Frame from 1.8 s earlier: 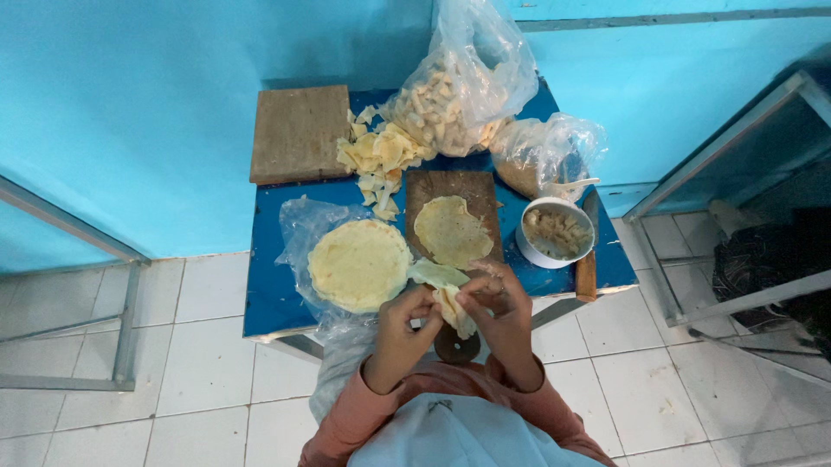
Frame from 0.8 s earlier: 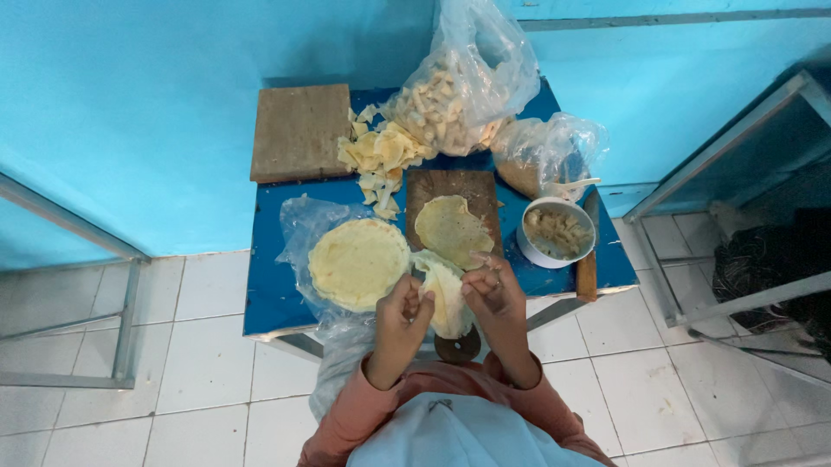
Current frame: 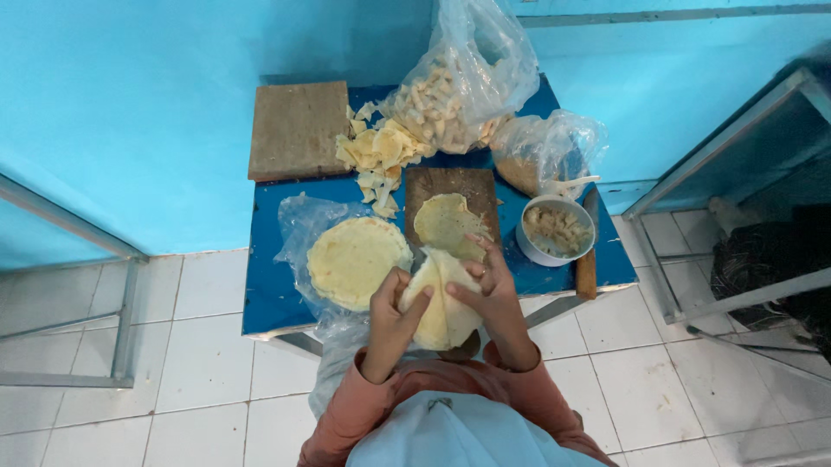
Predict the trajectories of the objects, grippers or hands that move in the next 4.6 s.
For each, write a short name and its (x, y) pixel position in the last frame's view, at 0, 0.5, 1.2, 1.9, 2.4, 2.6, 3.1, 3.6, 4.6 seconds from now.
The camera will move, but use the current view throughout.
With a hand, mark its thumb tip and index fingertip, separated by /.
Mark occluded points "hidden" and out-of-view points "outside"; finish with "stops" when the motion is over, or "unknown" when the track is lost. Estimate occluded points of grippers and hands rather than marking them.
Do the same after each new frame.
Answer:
thin round pastry wrapper: (456, 298) (455, 284) (482, 210) (459, 224) (455, 227) (453, 226) (459, 225) stops
thin round pastry wrapper: (431, 301) (394, 299) (329, 321) (346, 319) (369, 303) (382, 297) (423, 292) (428, 278) (422, 316)
left hand: (428, 290)/(417, 291) (368, 290)/(354, 296) (296, 311)/(296, 302) (319, 306)/(314, 306) (345, 292)/(343, 282) (353, 290)/(363, 277) (412, 294)/(412, 291) (407, 287)/(406, 289) (416, 316)/(419, 302)
right hand: (451, 289)/(470, 238) (484, 275)/(499, 229) (516, 185)/(526, 140) (486, 254)/(471, 233) (478, 248)/(466, 218) (469, 237)/(468, 204) (424, 313)/(439, 269) (454, 285)/(464, 250) (448, 300)/(459, 252)

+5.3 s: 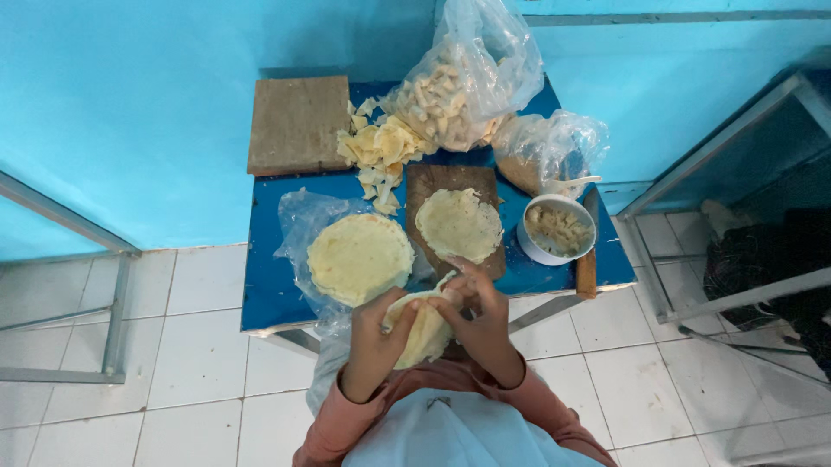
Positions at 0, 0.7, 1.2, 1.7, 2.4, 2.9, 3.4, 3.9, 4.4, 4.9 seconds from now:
thin round pastry wrapper: (432, 324) (438, 325) (457, 290) (516, 280) (459, 222) stops
thin round pastry wrapper: (415, 327) (417, 328) (375, 306) (305, 308) (332, 307) (371, 293) (406, 288) (420, 283) (425, 294) (440, 296)
left hand: (416, 301)/(411, 302) (421, 313)/(408, 310) (337, 294)/(345, 277) (276, 297)/(282, 276) (299, 297)/(306, 279) (347, 288)/(356, 274) (389, 285)/(394, 287) (436, 324)/(416, 282) (411, 301)/(417, 294) (444, 309)/(444, 306)
right hand: (435, 304)/(454, 262) (429, 313)/(443, 281) (479, 277)/(498, 240) (506, 253)/(505, 204) (477, 250)/(462, 228) (447, 287)/(453, 259) (413, 308)/(427, 269) (427, 315)/(460, 266) (421, 319)/(445, 267) (457, 305)/(484, 270)

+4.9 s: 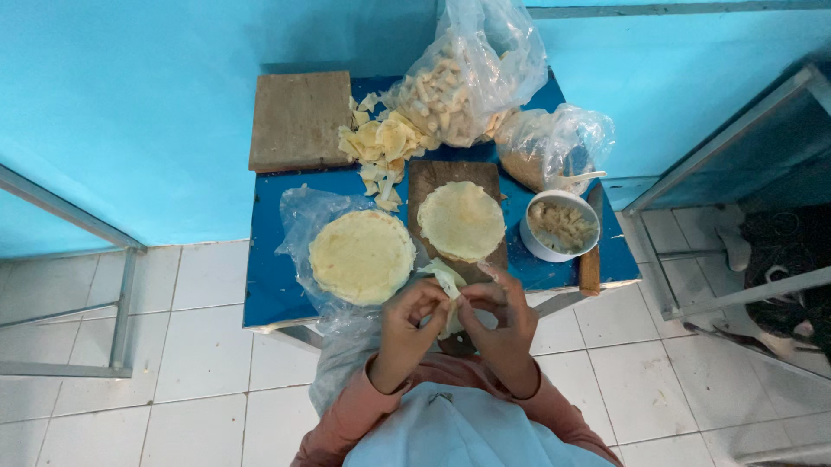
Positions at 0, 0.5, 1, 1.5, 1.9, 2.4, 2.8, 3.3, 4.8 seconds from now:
thin round pastry wrapper: (443, 292) (443, 292) (434, 294) (436, 298) (435, 297) (436, 300) (436, 302) (438, 305) (438, 321)
left hand: (447, 305)/(447, 301) (425, 293)/(426, 291) (408, 281)/(419, 275) (423, 296)/(423, 295) (434, 302)/(431, 300) (433, 301)/(432, 300) (428, 302)/(430, 296) (435, 305)/(430, 303) (433, 309)/(428, 297)
right hand: (460, 301)/(487, 266) (438, 315)/(466, 270) (452, 291)/(471, 256) (432, 323)/(457, 280) (448, 312)/(466, 276) (448, 311)/(465, 267) (452, 298)/(465, 263) (442, 304)/(455, 267) (433, 325)/(450, 268)

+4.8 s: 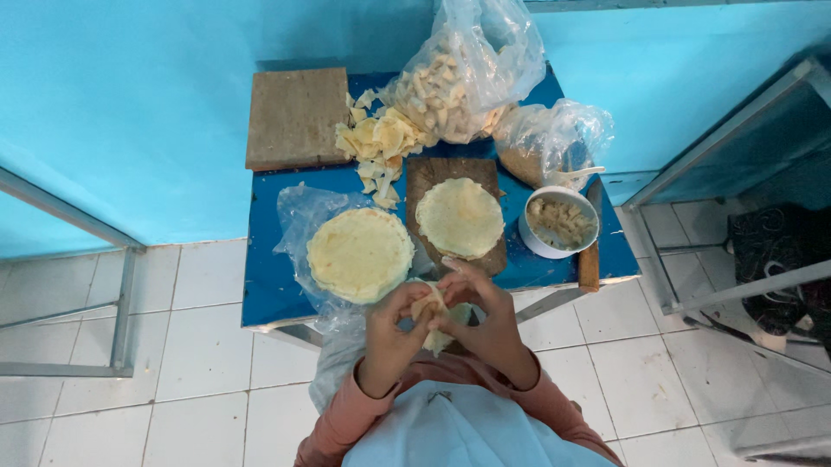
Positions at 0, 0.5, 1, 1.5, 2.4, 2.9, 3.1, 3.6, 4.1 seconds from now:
left hand: (432, 306)/(428, 294) (431, 309)/(422, 291) (418, 303)/(406, 286) (420, 297)/(413, 279) (427, 299)/(419, 294) (418, 292)/(414, 291) (427, 303)/(423, 300) stops
right hand: (433, 322)/(449, 265) (451, 298)/(460, 266) (446, 307)/(452, 268) (445, 306)/(449, 263) (444, 297)/(453, 262) (449, 293)/(459, 258) (437, 309)/(451, 262) (442, 307)/(451, 280) (442, 302)/(458, 258)

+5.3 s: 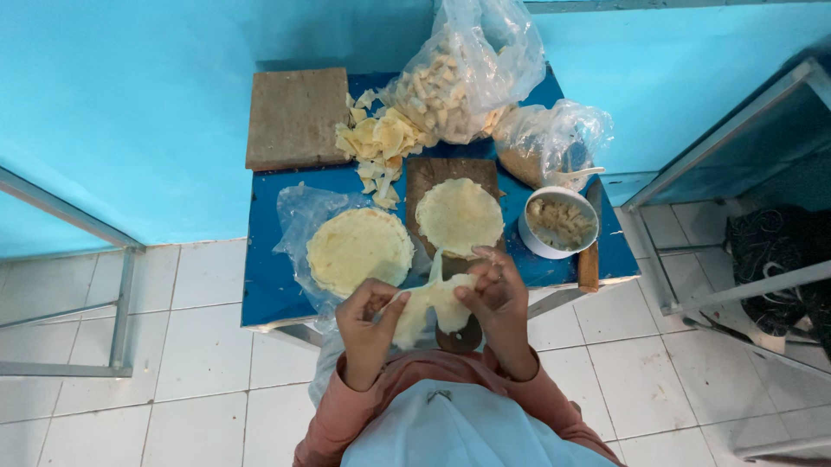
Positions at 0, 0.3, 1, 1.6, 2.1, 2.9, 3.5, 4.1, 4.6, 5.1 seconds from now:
thin round pastry wrapper: (452, 301) (449, 309) (442, 318) (468, 292) (493, 276) (477, 272) (459, 210) stops
thin round pastry wrapper: (413, 311) (418, 314) (430, 319) (377, 299) (367, 284) (353, 249) (353, 249) (365, 259) (365, 259) (379, 265)
left hand: (410, 292)/(400, 296) (429, 299)/(421, 294) (431, 304)/(418, 300) (338, 284)/(338, 286) (324, 261)/(325, 267) (453, 267)/(454, 255) (429, 236)/(435, 234) (359, 221)/(365, 206) (357, 239)/(358, 230) (386, 246)/(381, 235)
right hand: (456, 292)/(477, 250) (440, 302)/(452, 256) (436, 307)/(454, 262) (492, 275)/(511, 241) (506, 269)/(508, 229) (491, 256)/(484, 217) (485, 241)/(472, 221) (493, 253)/(466, 230) (464, 251)/(455, 232) (432, 293)/(439, 225)

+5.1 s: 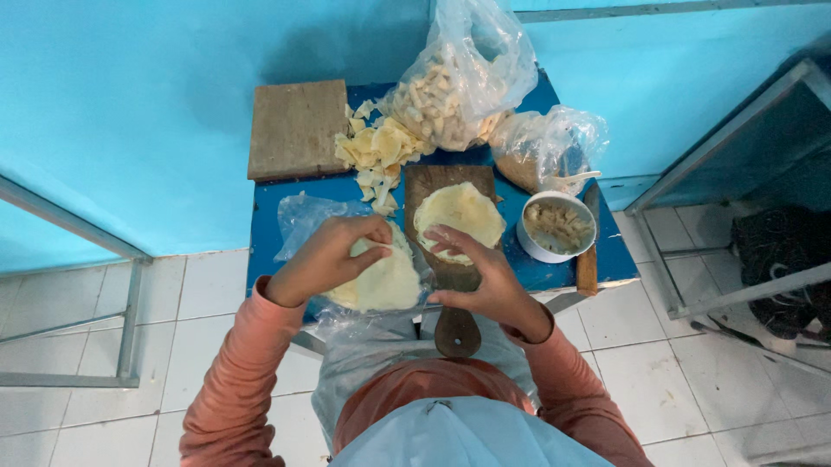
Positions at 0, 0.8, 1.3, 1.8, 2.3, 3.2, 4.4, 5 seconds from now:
thin round pastry wrapper: (379, 271) (458, 224) stops
left hand: (388, 253)/(382, 242) (431, 253)/(432, 242) (485, 279)/(499, 253) (547, 314)/(562, 297) (429, 79)/(425, 67) (405, 255)/(398, 244) (379, 263)/(375, 262) (385, 284)/(363, 260)
right hand: (434, 300)/(440, 231) (492, 254)/(478, 226) (508, 260)/(501, 239) (513, 269)/(509, 254) (379, 354)/(390, 307) (430, 321)/(440, 272) (413, 283)/(397, 256) (404, 281)/(387, 258)

